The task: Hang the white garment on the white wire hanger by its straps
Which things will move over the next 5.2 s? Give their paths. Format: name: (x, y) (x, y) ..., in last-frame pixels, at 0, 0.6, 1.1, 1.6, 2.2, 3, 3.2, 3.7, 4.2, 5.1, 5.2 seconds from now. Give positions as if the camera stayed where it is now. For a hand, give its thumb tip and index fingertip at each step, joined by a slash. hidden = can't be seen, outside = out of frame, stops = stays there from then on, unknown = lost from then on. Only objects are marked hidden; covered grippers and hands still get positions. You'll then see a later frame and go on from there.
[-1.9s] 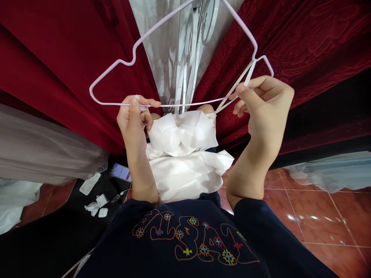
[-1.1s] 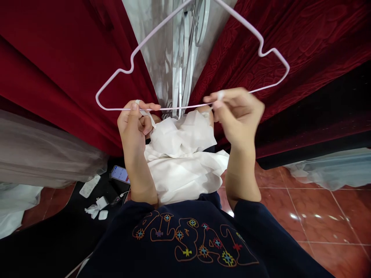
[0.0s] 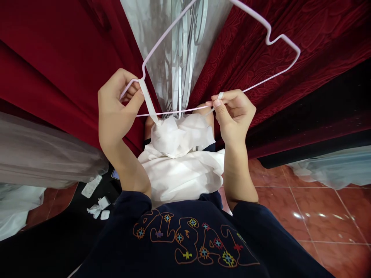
white wire hanger: (191, 110) (190, 103) (190, 108) (190, 107) (189, 106) (189, 103) (188, 104) (187, 106) (183, 106) (190, 108) (190, 106)
left hand: (143, 90)/(140, 93) (86, 107)/(123, 117) (73, 101)/(115, 118) (76, 99)/(117, 119) (76, 100)/(118, 117) (160, 105)/(161, 114) (126, 101)/(147, 108) (120, 107)/(132, 104) (130, 92)/(153, 114) (131, 93)/(155, 113) (134, 93)/(156, 112)
right hand: (215, 101)/(213, 101) (237, 95)/(237, 84) (260, 65)/(271, 54) (266, 77)/(283, 67) (247, 93)/(267, 84) (195, 103)/(194, 104) (196, 103)/(196, 105) (195, 107)/(193, 108) unknown

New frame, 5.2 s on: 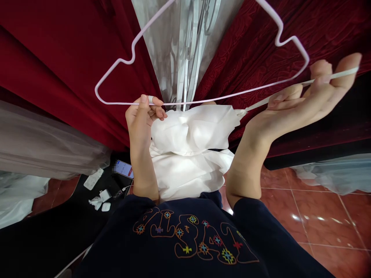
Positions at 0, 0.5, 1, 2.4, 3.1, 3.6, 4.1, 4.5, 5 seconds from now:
white strappy garment: (190, 150) (187, 150) (183, 152) (188, 151) (186, 152) (183, 153) (181, 154) (182, 154) (185, 153)
left hand: (137, 85)/(160, 107) (145, 95)/(152, 98) (112, 107)/(99, 89) (77, 90)/(116, 110) (82, 92)/(119, 114) (86, 89)/(126, 112) (161, 104)/(166, 117) (43, 78)/(81, 70) (137, 86)/(148, 107)
right hand: (323, 81)/(346, 58) (223, 92)/(218, 90) (223, 93)/(218, 90) (292, 84)/(308, 57) (259, 73)/(298, 47) (192, 110)/(185, 104) (199, 103)/(189, 103) (203, 102)/(195, 106) (227, 102)/(219, 98)

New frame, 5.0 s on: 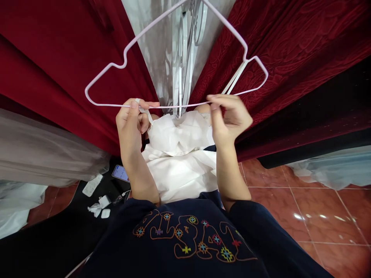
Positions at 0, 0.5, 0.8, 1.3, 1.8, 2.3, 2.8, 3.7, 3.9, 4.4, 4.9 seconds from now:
white wire hanger: (185, 106) (185, 105) (186, 107) (188, 106) (192, 103) (194, 105) (195, 102) (188, 105) stops
left hand: (135, 92)/(145, 111) (136, 91)/(145, 112) (139, 96)/(147, 114) (143, 97)/(150, 113) (124, 111)/(126, 103) (149, 93)/(149, 82) (107, 99)/(128, 114) (80, 104)/(110, 111) (82, 95)/(111, 112) (91, 96)/(112, 113) (90, 96)/(111, 114)
right hand: (218, 105)/(211, 101) (222, 92)/(223, 91) (246, 76)/(247, 61) (226, 92)/(228, 90) (207, 99)/(206, 97) (207, 99)/(206, 98) (205, 101)/(202, 95) (251, 63)/(264, 64) (254, 62)/(266, 65) (264, 51)/(285, 42) (236, 78)/(244, 80)

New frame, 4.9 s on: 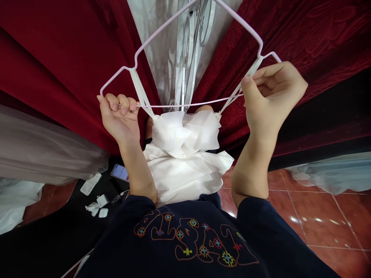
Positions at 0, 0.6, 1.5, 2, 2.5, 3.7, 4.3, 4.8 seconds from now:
left hand: (92, 94)/(113, 114) (75, 85)/(112, 114) (158, 107)/(164, 114) (67, 92)/(94, 86) (122, 89)/(143, 109) (123, 92)/(146, 113) (124, 91)/(145, 113) (132, 97)/(152, 109)
right hand: (241, 81)/(249, 83) (247, 64)/(250, 64) (194, 106)/(189, 106) (199, 106)/(195, 103) (242, 96)/(244, 88) (287, 57)/(275, 50) (302, 95)/(280, 90) (216, 95)/(210, 98)

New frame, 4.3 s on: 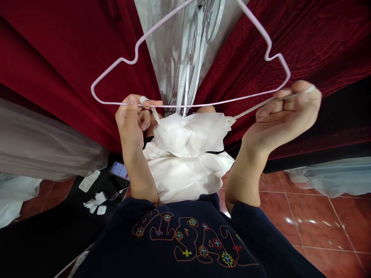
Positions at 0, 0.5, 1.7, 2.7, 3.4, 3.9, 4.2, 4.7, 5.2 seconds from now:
left hand: (127, 87)/(148, 110) (135, 93)/(154, 107) unknown
right hand: (309, 97)/(288, 91) (221, 94)/(214, 97) (223, 93)/(214, 97) (284, 88)/(294, 75) (282, 66)/(288, 59) (307, 67)/(309, 58) (205, 113)/(199, 103) (201, 108)/(194, 109) (202, 106)/(196, 108)

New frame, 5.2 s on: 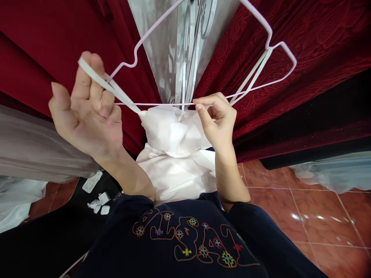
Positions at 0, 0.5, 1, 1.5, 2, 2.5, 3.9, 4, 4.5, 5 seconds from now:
white wire hanger: (194, 103) (187, 105) (185, 103) (187, 107) (191, 106) (192, 105) (193, 107) (193, 107) (190, 102) (188, 105)
left hand: (51, 66)/(93, 60) (133, 93)/(144, 103) (131, 91)/(143, 94) (128, 90)/(139, 93) (134, 93)/(148, 98) (118, 111)/(113, 101) (135, 81)/(129, 78) (104, 72)/(113, 75) (87, 94)/(109, 111) (90, 90)/(109, 110)

